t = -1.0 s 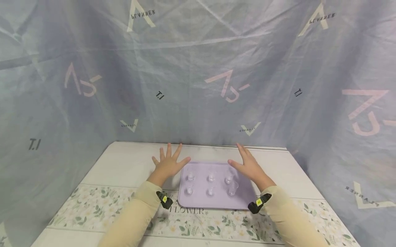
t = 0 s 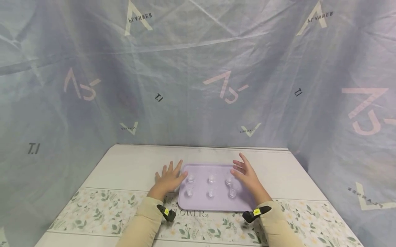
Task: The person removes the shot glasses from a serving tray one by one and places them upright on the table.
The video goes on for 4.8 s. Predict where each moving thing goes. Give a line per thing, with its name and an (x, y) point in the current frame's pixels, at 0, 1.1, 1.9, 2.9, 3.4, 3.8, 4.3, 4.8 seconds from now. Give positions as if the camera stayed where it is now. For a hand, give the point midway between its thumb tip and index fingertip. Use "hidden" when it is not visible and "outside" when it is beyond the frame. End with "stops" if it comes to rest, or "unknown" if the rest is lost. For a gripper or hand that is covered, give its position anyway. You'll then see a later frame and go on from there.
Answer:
clear shot glass: (229, 180) (229, 178) (230, 178) (238, 173) (244, 173) (249, 173) (254, 174) (257, 175)
left hand: (184, 167) (185, 174) stops
right hand: (237, 162) (233, 168) (233, 169) (241, 163) (247, 162) (251, 162) (257, 163) (259, 164)

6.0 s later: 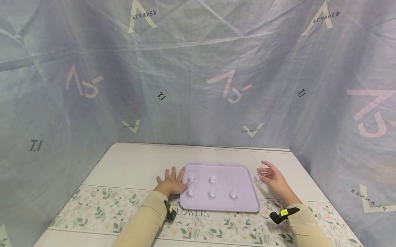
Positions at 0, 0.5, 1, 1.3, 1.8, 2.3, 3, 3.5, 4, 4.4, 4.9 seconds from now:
clear shot glass: (235, 191) (235, 191) (235, 191) (235, 191) (235, 191) (235, 191) (234, 191) (235, 190) (236, 188) (237, 187) (245, 188)
right hand: (261, 170) (263, 166) (263, 163) (260, 162) (250, 164) (240, 177) (235, 185) (235, 185) (236, 182) (238, 180) (247, 179)

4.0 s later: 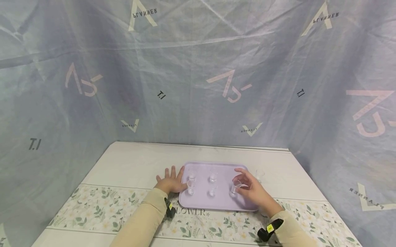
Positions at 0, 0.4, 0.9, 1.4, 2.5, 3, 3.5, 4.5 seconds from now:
clear shot glass: (235, 187) (237, 186) (245, 187) (252, 189) (270, 184) (272, 179) stops
right hand: (236, 181) (238, 179) (246, 178) (254, 178) (272, 174) (276, 170) stops

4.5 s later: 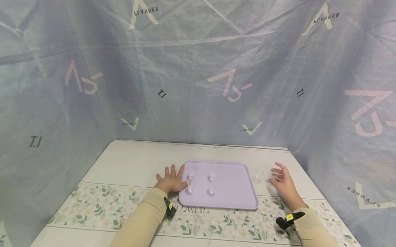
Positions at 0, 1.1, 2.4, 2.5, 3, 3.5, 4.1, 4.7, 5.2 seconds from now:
clear shot glass: (212, 175) (212, 175) (212, 175) (212, 175) (213, 174) (215, 173) (218, 173) (227, 175) (235, 175)
right hand: (274, 170) (251, 155) (219, 165) (218, 166) (214, 167) (216, 167) (220, 165) (228, 166) (236, 167)

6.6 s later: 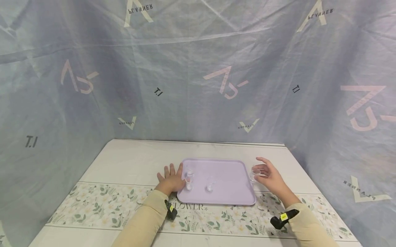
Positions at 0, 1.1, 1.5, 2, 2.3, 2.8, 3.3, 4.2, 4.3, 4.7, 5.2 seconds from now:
right hand: (256, 168) (261, 172) (261, 173) (260, 174) (260, 175) (255, 168) (241, 165) (218, 172) (217, 172) (213, 176) (212, 177)

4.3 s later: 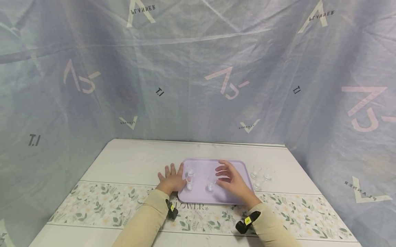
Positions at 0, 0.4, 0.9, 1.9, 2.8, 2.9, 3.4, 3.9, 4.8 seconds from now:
clear shot glass: (211, 185) (211, 184) (211, 184) (216, 180) (242, 174) (243, 174) (254, 173) (263, 172) (275, 174)
right hand: (218, 172) (214, 176) (213, 177) (219, 172) (242, 166) (244, 165) (255, 164) (264, 164) (278, 165)

